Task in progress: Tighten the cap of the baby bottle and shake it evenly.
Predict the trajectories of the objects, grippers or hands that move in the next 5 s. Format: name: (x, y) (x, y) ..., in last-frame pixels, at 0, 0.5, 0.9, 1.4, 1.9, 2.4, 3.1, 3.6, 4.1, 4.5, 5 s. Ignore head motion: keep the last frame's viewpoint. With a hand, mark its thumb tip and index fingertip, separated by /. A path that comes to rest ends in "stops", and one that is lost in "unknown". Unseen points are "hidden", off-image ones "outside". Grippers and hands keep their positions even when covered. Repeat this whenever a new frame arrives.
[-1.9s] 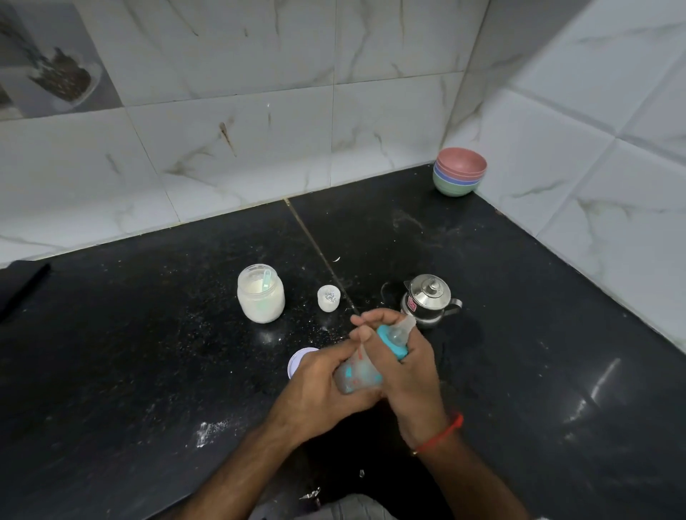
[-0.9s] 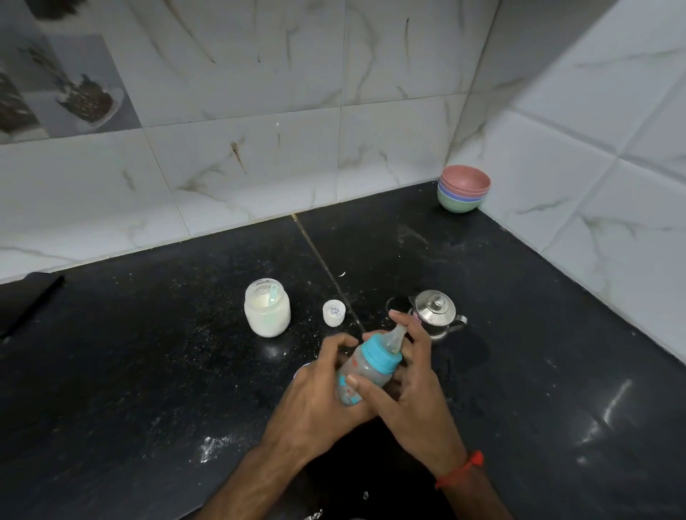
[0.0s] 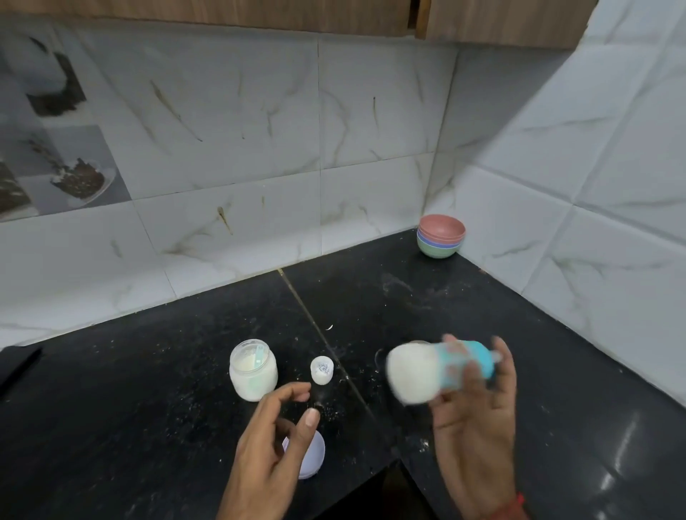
baby bottle with blue collar: (439, 369) (372, 430) (463, 361) (500, 331) (496, 333) (399, 370) (468, 328) (450, 325) (399, 347) (391, 365) (435, 343)
left hand: (314, 422)/(311, 387) (325, 421)/(315, 384) (318, 411)/(318, 381) (315, 377)/(315, 356) (313, 359)/(311, 337) (312, 360)/(308, 337) (311, 358)/(309, 338) (311, 356)/(309, 335) (312, 357)/(311, 335) (315, 356)/(314, 335) (316, 361)/(314, 340)
right hand: (469, 359)/(485, 334) (359, 470)/(369, 384) (494, 357)/(470, 338) (536, 335)/(498, 316) (519, 334)/(485, 317) (401, 364)/(440, 302) (507, 332)/(477, 309) (486, 323)/(468, 308) (402, 339)/(441, 279) (401, 360)/(436, 299) (449, 333)/(474, 306)

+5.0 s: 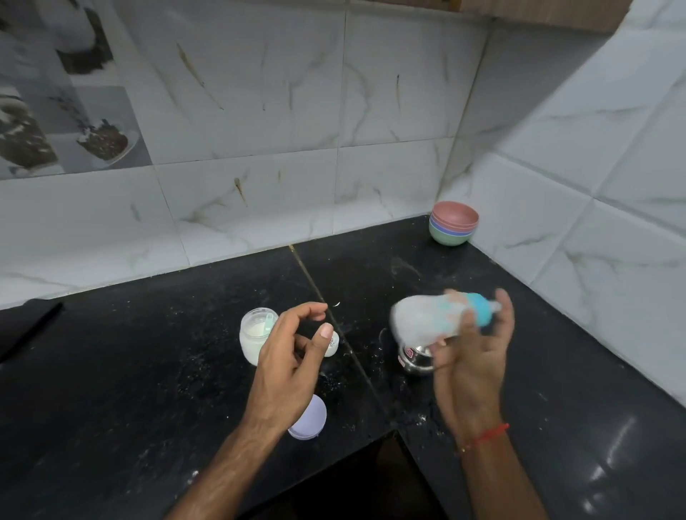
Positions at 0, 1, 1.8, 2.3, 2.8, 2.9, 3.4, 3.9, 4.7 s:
baby bottle with blue collar: (442, 317) (433, 318) (450, 308) (461, 303) (391, 340) (447, 309) (425, 322) (375, 352) (461, 316)
right hand: (457, 308)/(483, 286) (466, 306)/(463, 290) (479, 310)/(454, 296) (493, 307)/(478, 291) (394, 330)/(427, 277) (480, 304)/(468, 290) (451, 300)/(454, 278) (371, 355)/(398, 289) (486, 322)/(463, 304)

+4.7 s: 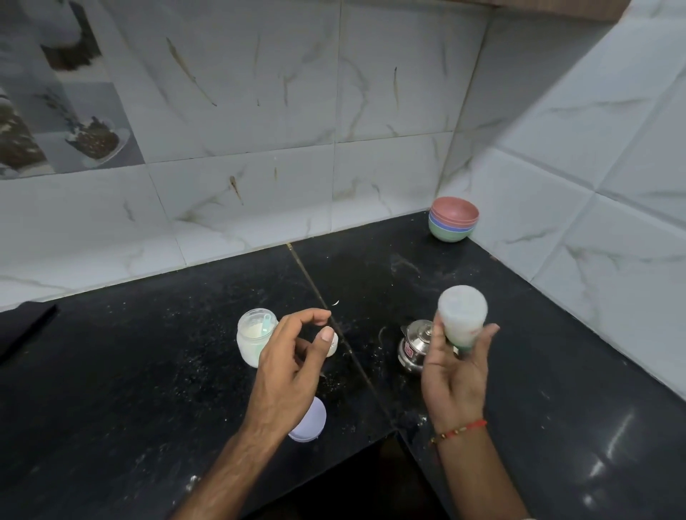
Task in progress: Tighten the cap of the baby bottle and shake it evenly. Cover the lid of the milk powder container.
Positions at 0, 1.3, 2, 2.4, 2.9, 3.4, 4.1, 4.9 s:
baby bottle with blue collar: (462, 316) (374, 325) (364, 299) stops
milk powder jar: (256, 338) (256, 338) (256, 338) (256, 338) (262, 335) (294, 361) (311, 388) (315, 389)
lavender jar lid: (307, 419) (307, 419) (307, 419) (302, 414) (312, 379) (305, 345) (329, 376) (334, 375)
left hand: (324, 331)/(328, 317) (323, 345)/(325, 328) (275, 350)/(280, 340) (264, 355)/(232, 318) (285, 351)/(246, 322) (318, 387)/(291, 333) (330, 425)/(314, 345) (334, 436)/(316, 338)
right hand: (488, 322)/(464, 303) (359, 330)/(371, 281) (357, 302)/(372, 266) (286, 436)/(289, 386) (298, 394)/(311, 359) (298, 367)/(318, 324) (336, 404)/(313, 345) (326, 343)/(360, 367)

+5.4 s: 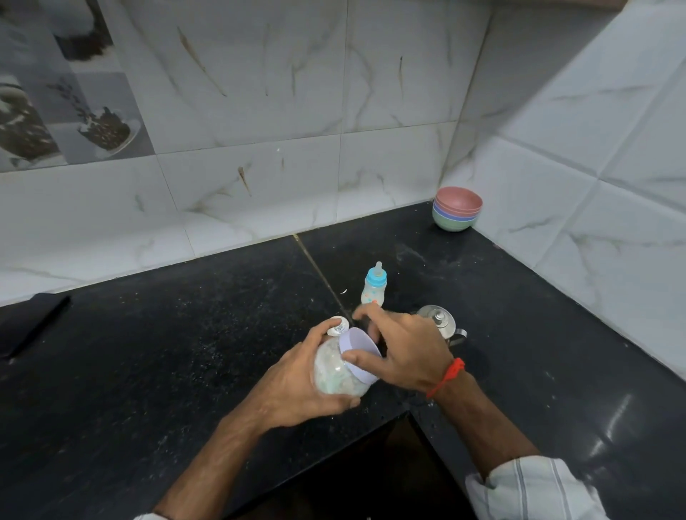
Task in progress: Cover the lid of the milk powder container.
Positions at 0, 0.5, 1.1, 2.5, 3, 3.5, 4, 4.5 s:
milk powder jar: (342, 366) (329, 376) (352, 393) (290, 309) (324, 289) (335, 290) stops
lavender jar lid: (360, 355) (345, 348) (368, 382) (287, 291) (320, 278) (334, 278) stops
small steel lidded pot: (436, 327) (436, 327) (436, 327) (436, 327) (436, 327) (434, 326) (411, 309) (404, 298)
small clear bottle cap: (338, 327) (338, 327) (338, 327) (338, 327) (338, 327) (338, 327) (338, 327) (353, 314)
left hand: (358, 408)/(345, 319) (341, 400)/(343, 329) (369, 428)/(362, 368) (311, 312)/(269, 283) (342, 296)/(305, 272) (350, 297)/(307, 275) (352, 349)/(330, 319) (360, 326)/(346, 310)
right hand: (345, 352)/(358, 320) (331, 371)/(328, 316) (351, 386)/(346, 352) (375, 364)/(370, 354) (395, 357)/(390, 355) (424, 329)/(456, 293) (410, 307)/(428, 279) (401, 296)/(419, 268)

